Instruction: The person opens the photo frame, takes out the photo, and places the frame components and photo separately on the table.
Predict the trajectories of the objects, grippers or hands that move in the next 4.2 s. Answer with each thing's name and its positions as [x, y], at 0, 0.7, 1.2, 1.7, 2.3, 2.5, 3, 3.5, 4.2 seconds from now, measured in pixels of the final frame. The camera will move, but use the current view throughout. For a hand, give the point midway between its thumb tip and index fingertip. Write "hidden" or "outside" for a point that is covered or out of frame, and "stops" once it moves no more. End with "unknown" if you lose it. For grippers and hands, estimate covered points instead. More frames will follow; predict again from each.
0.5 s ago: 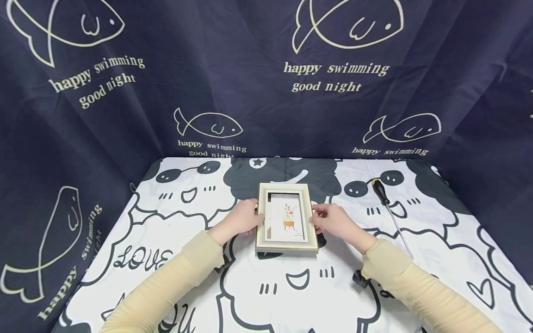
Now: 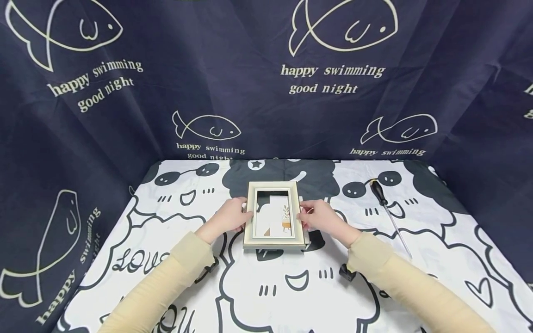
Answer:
cream picture frame: [274, 215] [255, 207] [242, 202] [236, 201] stops
left hand: [255, 206] [239, 201] [225, 198] [217, 201] [214, 200] [214, 201] [213, 203] [217, 203] [248, 203]
right hand: [303, 211] [285, 203] [271, 198] [263, 198] [259, 198] [259, 197] [261, 196] [279, 195] [308, 204]

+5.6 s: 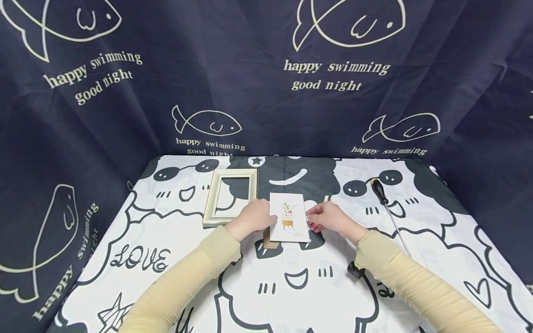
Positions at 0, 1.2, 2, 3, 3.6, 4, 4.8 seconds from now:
white photo card with flower print: [288, 216] [290, 214] [291, 211] [295, 206] [294, 206] [294, 209] [297, 213]
left hand: [276, 222] [279, 213] [284, 208] [287, 203] [286, 205] [285, 206] [283, 211]
right hand: [312, 218] [312, 219] [312, 218] [316, 209] stops

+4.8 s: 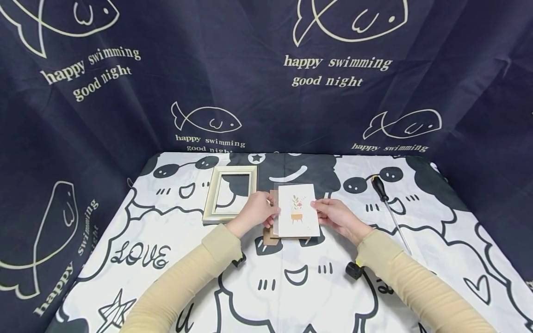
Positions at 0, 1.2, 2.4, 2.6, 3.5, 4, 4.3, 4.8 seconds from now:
white photo card with flower print: [297, 210] [317, 214] [324, 203] [323, 196] [299, 180] [294, 178] [291, 180] [290, 185]
left hand: [283, 208] [279, 208] [275, 216] [275, 215] [288, 176] [286, 176] [283, 179] [281, 182]
right hand: [316, 206] [336, 208] [343, 193] [342, 186] [319, 174] [313, 172] [311, 175] [309, 181]

